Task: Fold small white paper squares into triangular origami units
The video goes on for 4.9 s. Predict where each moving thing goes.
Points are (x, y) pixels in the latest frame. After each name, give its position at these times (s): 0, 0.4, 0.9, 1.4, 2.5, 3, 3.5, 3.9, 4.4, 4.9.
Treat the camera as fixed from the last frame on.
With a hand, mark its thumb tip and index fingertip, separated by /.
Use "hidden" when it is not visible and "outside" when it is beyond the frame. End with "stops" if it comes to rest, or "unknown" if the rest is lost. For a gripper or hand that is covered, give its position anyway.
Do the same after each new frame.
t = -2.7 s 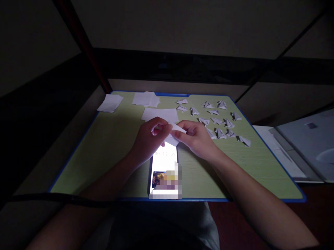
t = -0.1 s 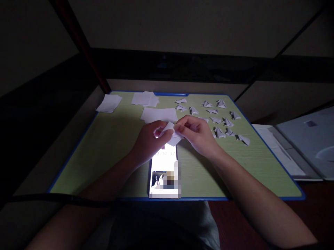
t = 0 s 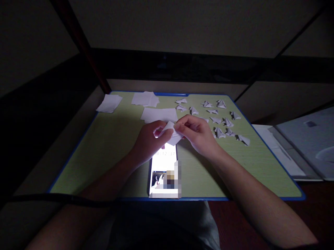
partly folded white paper square: (172, 133) (172, 134) (173, 136) (174, 137) (168, 124) (168, 121) (168, 124) (170, 126) (172, 131) (171, 129)
left hand: (171, 133)/(169, 138) (173, 136)/(169, 142) (172, 133)/(170, 140) (171, 132)/(170, 136) (163, 121)/(162, 127) (168, 126)/(165, 133) (167, 125)/(166, 128) (169, 129)/(166, 131) (174, 134)/(174, 135) (173, 131)/(170, 133)
right hand: (173, 127)/(176, 131) (173, 127)/(175, 130) (174, 127)/(175, 130) (172, 129)/(175, 130) (171, 129)/(174, 132) (172, 126)/(179, 130) (175, 130)/(176, 116) (176, 122)/(178, 121) (177, 121)/(179, 129) (177, 123)/(179, 130)

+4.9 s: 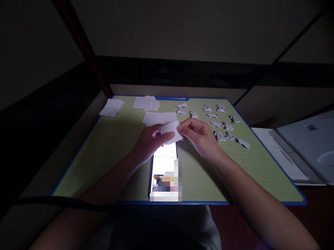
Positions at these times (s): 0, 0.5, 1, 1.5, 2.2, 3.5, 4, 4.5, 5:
partly folded white paper square: (172, 133) (168, 144) (166, 136) (177, 136) (171, 127) (165, 132) (165, 133) (167, 136) (169, 138)
left hand: (174, 135)/(171, 137) (171, 131)/(170, 135) (165, 126)/(166, 128) (173, 133)/(171, 139) (169, 128)/(167, 137) (165, 127)/(164, 132) (163, 127)/(161, 133) (165, 130)/(165, 135) (169, 132)/(169, 136)
right hand: (178, 127)/(180, 134) (171, 137)/(175, 142) (172, 133)/(177, 139) (177, 124)/(181, 131) (170, 133)/(176, 136) (174, 135)/(165, 125) (176, 137)/(164, 125) (175, 134)/(165, 129) (173, 133)/(169, 133)

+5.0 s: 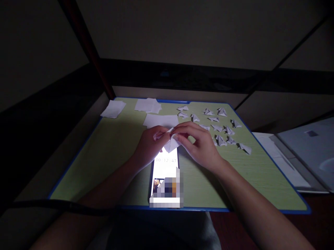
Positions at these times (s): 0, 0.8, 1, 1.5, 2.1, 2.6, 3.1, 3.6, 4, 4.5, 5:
left hand: (171, 136)/(170, 139) (171, 137)/(172, 137) (172, 137)/(172, 136) (171, 138)/(171, 134) (170, 139)/(173, 134) (175, 142)/(174, 134) (175, 142)/(174, 134) (173, 141)/(173, 135) (173, 139)/(168, 144) (171, 136)/(171, 139) (172, 136)/(171, 140)
right hand: (174, 137)/(171, 136) (178, 137)/(176, 133) (179, 138)/(174, 137) (179, 140)/(173, 138) (174, 137)/(175, 136) (173, 137)/(177, 137) (173, 136)/(177, 138) (174, 136)/(177, 140) (175, 136)/(177, 141) (171, 139)/(176, 145) (169, 140)/(178, 148)

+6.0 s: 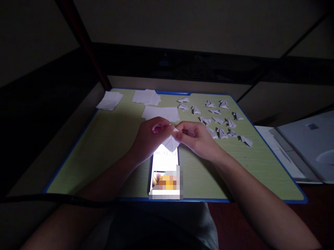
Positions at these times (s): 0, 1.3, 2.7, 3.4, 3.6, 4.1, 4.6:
right hand: (169, 134)/(178, 140) (169, 135)/(178, 140) (174, 129)/(177, 134) (172, 130)/(177, 136) (172, 131)/(177, 137) (170, 134)/(178, 141) (172, 131)/(178, 138)

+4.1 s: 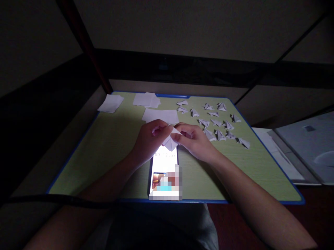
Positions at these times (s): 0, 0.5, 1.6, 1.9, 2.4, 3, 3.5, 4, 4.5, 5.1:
partly folded white paper square: (171, 139) (171, 139) (173, 137) (173, 138) (174, 137) (178, 134) (180, 135) stops
left hand: (172, 130)/(169, 136) (171, 130)/(169, 135) (171, 130)/(170, 136) (172, 130)/(170, 136) (172, 130)/(170, 134) (169, 132)/(173, 128) (170, 133)/(171, 130) (170, 134)/(175, 125) (170, 135)/(178, 127) (173, 135)/(179, 126)
right hand: (169, 136)/(177, 143) (171, 133)/(177, 140) (175, 130)/(177, 136) (173, 131)/(177, 138) (173, 130)/(176, 137) (180, 124)/(184, 133) (180, 125)/(182, 133) (183, 123)/(185, 129) (183, 122)/(186, 130) (181, 125)/(183, 131)

